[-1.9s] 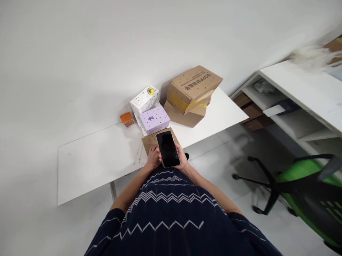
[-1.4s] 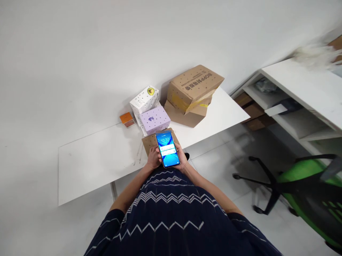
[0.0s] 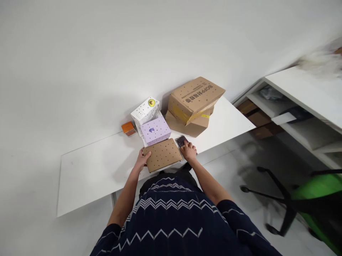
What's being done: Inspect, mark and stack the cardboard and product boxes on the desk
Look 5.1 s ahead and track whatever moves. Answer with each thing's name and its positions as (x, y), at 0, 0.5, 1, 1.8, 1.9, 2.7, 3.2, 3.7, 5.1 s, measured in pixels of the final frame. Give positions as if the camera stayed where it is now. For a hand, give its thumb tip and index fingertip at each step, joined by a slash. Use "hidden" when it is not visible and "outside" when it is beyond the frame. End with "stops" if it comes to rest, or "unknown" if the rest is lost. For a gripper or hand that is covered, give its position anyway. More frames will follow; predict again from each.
flat brown dotted cardboard box: (162, 154) (157, 158) (126, 160) (118, 156) stops
small orange product box: (129, 129) (129, 129) (129, 129) (116, 133) (118, 145) (164, 152) (165, 152) (165, 154) (160, 131)
black pen: hidden (173, 150) (173, 150) (175, 150) (174, 149) (185, 155) (176, 147) stops
left hand: (152, 150)/(145, 148) (145, 153)/(139, 151) (119, 140)/(115, 139) (120, 134)/(108, 128) (122, 147)/(111, 135) (164, 160)/(159, 146) (164, 159)/(161, 147) (162, 151)/(159, 149) (153, 140)/(149, 128)
right hand: (181, 149)/(185, 142) (173, 152)/(172, 159) (138, 173)/(136, 167) (176, 157)/(176, 156) (174, 154)/(176, 152) (180, 156)/(181, 156) (176, 152)/(175, 151) (174, 148)/(171, 150) (171, 137)/(168, 130)

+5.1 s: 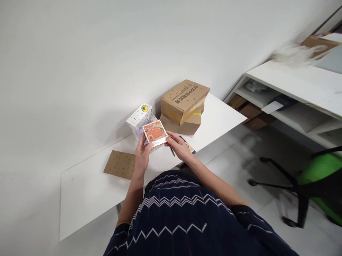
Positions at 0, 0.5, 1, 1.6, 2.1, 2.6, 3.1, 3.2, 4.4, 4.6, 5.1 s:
smartphone with illustrated case: (189, 146) (189, 146) (189, 146) (189, 146) (189, 146) (189, 146) (189, 146) (189, 146) (182, 144) (182, 146) (181, 137)
small orange product box: (156, 133) (153, 136) (152, 136) (156, 137) (155, 135) (158, 135) (155, 132) (154, 131) (150, 128) stops
left hand: (150, 143)/(145, 132) (152, 146)/(141, 127) (153, 143)/(139, 126) (163, 150)/(146, 126) unknown
right hand: (167, 138)/(163, 132) (166, 131)/(160, 135) (168, 135)/(163, 133) (168, 136)/(161, 137) (168, 134)/(159, 139) (167, 138)/(165, 130) (168, 141)/(168, 127) (169, 138)/(167, 128) (181, 151)/(184, 143) (182, 151)/(185, 145) (186, 138)/(177, 140)

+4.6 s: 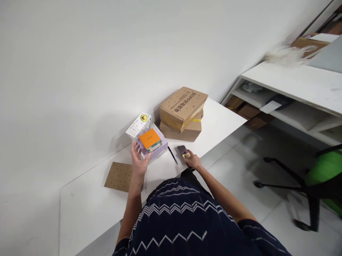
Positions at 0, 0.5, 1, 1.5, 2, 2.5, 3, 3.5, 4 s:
black pen: (173, 155) (173, 155) (173, 155) (171, 153) (171, 133) (143, 131) (134, 134) (143, 129) (170, 156)
left hand: (150, 153)/(133, 141) (147, 153)/(136, 144) (156, 161)/(157, 158) (143, 157)/(143, 154) (154, 147)/(153, 143) stops
right hand: (184, 157)/(187, 151) (188, 147)/(179, 148) (182, 156)/(187, 149) (171, 159)/(172, 159) (169, 134)/(168, 134) (149, 132)/(149, 136) (148, 134)/(149, 137) (152, 128)/(154, 133) (176, 162)/(178, 164)

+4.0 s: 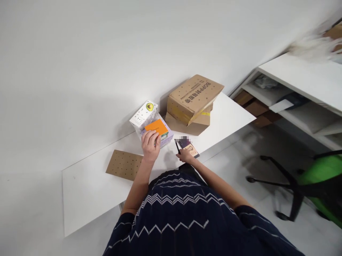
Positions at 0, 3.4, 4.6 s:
smartphone with illustrated case: (189, 148) (174, 151) (185, 145)
small orange product box: (157, 129) (154, 131) (113, 146)
left hand: (160, 137)/(160, 134) (160, 141)/(147, 129) (127, 156)/(116, 157)
right hand: (178, 154)/(179, 155) (181, 141)/(163, 145) (183, 149)/(185, 142)

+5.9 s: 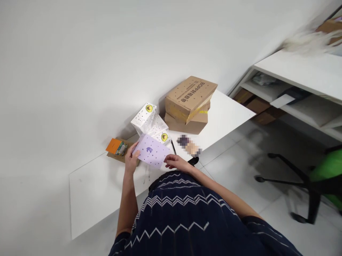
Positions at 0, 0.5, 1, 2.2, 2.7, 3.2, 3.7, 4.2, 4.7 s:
purple dotted box: (152, 151) (158, 144) (156, 134) (160, 137) (159, 143) (155, 137) (157, 138) stops
right hand: (165, 159)/(166, 160) (169, 146)/(166, 142) (167, 140)/(164, 134) (171, 143)/(168, 135) (170, 143)/(169, 144) (169, 141)/(167, 138) (175, 133)/(173, 132) (171, 133)/(170, 137) (176, 134)/(170, 137)

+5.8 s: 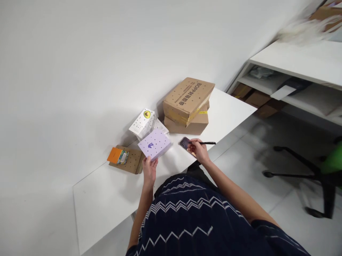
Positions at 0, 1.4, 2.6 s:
black pen: (204, 143) (169, 135) (177, 151)
left hand: (150, 155)/(149, 155) (165, 149)/(164, 146) (165, 149)/(164, 146)
right hand: (190, 142)/(190, 143) (161, 137)/(162, 139) (177, 158)/(178, 157)

